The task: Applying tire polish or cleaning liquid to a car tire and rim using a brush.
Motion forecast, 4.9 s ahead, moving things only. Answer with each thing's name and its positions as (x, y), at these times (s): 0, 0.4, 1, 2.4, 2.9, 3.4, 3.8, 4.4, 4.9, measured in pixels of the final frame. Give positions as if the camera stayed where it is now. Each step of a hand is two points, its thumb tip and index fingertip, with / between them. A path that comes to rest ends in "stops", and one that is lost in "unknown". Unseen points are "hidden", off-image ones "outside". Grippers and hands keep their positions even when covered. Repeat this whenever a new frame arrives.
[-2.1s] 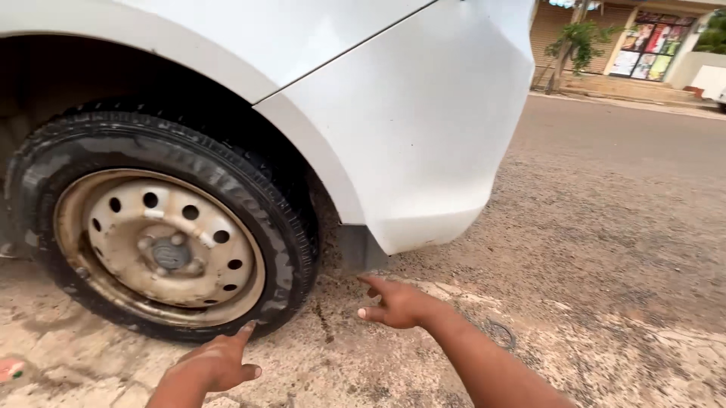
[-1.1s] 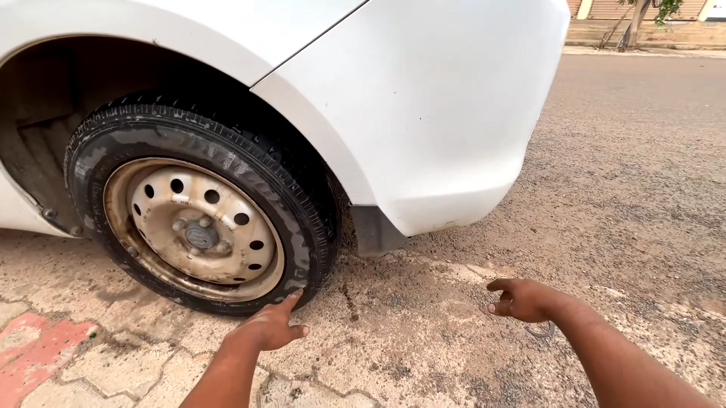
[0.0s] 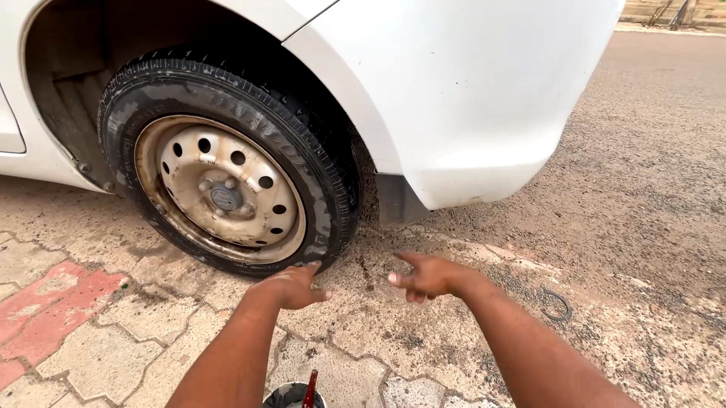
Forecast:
small white can of soapy liquid: (293, 398) hidden hidden hidden (247, 402) (242, 329) (181, 325) (72, 314) (76, 303)
red-handled paintbrush: (310, 390) (310, 390) (310, 390) (310, 390) (310, 390) (250, 320) (195, 324) (79, 301) (67, 297)
left hand: (330, 295)/(314, 259) (342, 256)/(315, 242) (347, 306)/(342, 266) (261, 339)/(265, 331) outside/(226, 405) (219, 313)/(217, 322) (201, 302)/(208, 308) (71, 296)/(75, 295) (63, 290)/(57, 298)
right hand: (393, 293)/(393, 259) (351, 291)/(363, 268) (384, 349)/(385, 321) (346, 249)/(357, 246) (326, 324)/(309, 304) (260, 310)/(264, 296) (202, 339)/(206, 329) (95, 303)/(109, 298) (79, 312)/(87, 309)

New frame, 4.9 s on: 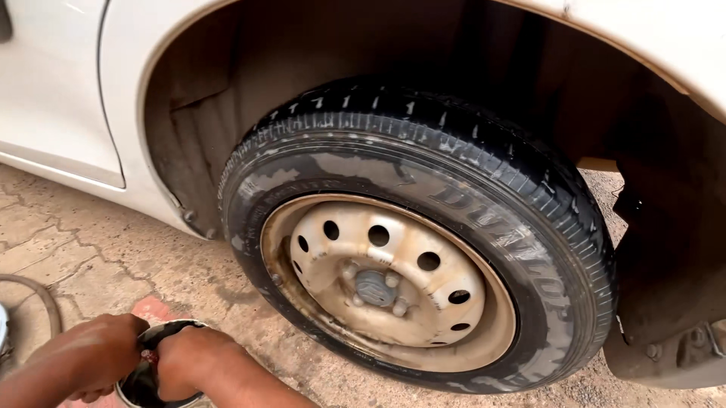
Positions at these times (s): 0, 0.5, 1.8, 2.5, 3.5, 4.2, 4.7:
small white can of soapy liquid: (159, 365) (186, 332) (174, 310) (166, 314) (166, 303) (179, 290) (190, 289)
red-handled paintbrush: (149, 358) (157, 287) (189, 178) (221, 130) (197, 159) (136, 126) (186, 117)
left hand: (145, 348)/(137, 354) (154, 305)/(163, 315) (176, 266)/(179, 284) (174, 268)/(176, 281) (169, 270)/(174, 268) (174, 276)/(178, 277) (184, 278)/(190, 271)
right hand: (162, 379)/(170, 368) (179, 305)/(185, 303) (202, 189)/(225, 183) (238, 150)/(251, 139) (221, 168)/(234, 155) (170, 133)/(183, 113) (220, 129)/(228, 124)

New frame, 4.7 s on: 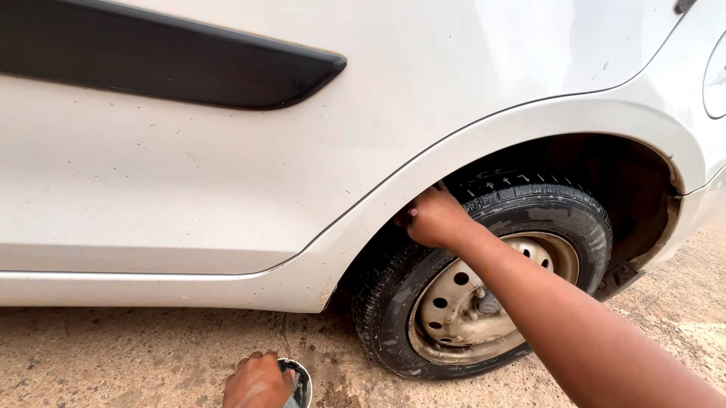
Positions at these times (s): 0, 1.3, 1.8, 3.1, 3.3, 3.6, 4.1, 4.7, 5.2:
small white can of soapy liquid: (295, 385) (315, 390) (309, 376) (315, 371) (314, 381) (311, 382) (295, 376) (301, 368) (297, 375)
red-handled paintbrush: (413, 212) (376, 357) (387, 372) (307, 396) (315, 383) (330, 372) outside (363, 368) outside
left hand: (291, 375)/(272, 370) (290, 378)/(294, 365) (287, 375)/(277, 366) (284, 375)/(287, 365) (296, 377)/(294, 366) (298, 369)/(293, 369) (271, 370)/(265, 369) stops
right hand: (405, 217)/(403, 212) (364, 362)/(357, 358) (382, 369)/(384, 360) (309, 407)/(303, 407) (308, 401)/(306, 395) (323, 384)/(322, 386) (398, 389)/(394, 370) (374, 369)/(382, 360) (412, 402)/(405, 386)

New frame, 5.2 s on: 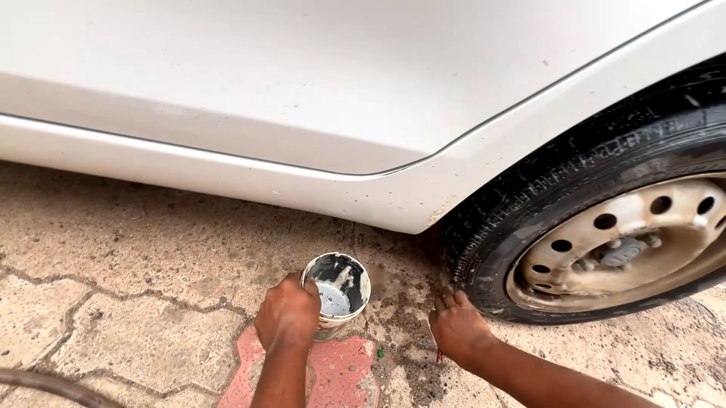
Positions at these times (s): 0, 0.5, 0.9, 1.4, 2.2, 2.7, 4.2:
red-handled paintbrush: (440, 340) (464, 327) (460, 322) (447, 304) (432, 259) (513, 159) (475, 252)
left hand: (311, 284)/(299, 284) (317, 282)/(288, 271) (311, 283)/(283, 269) (316, 272)/(284, 256) (320, 278)/(291, 254) (316, 279)/(292, 262) unknown
right hand: (455, 337)/(449, 319) (473, 332)/(464, 317) (466, 328)/(449, 317) (458, 304)/(441, 297) (447, 263)/(437, 258) (515, 156)/(517, 146) (466, 257)/(464, 255)

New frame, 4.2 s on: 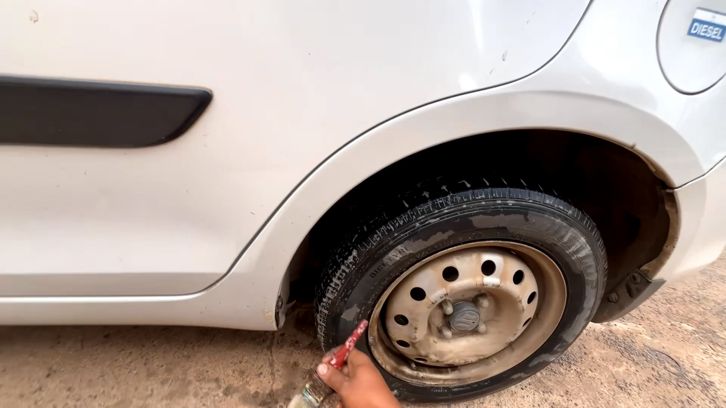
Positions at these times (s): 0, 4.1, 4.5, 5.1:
red-handled paintbrush: (332, 365) (330, 360) (320, 319) (321, 310)

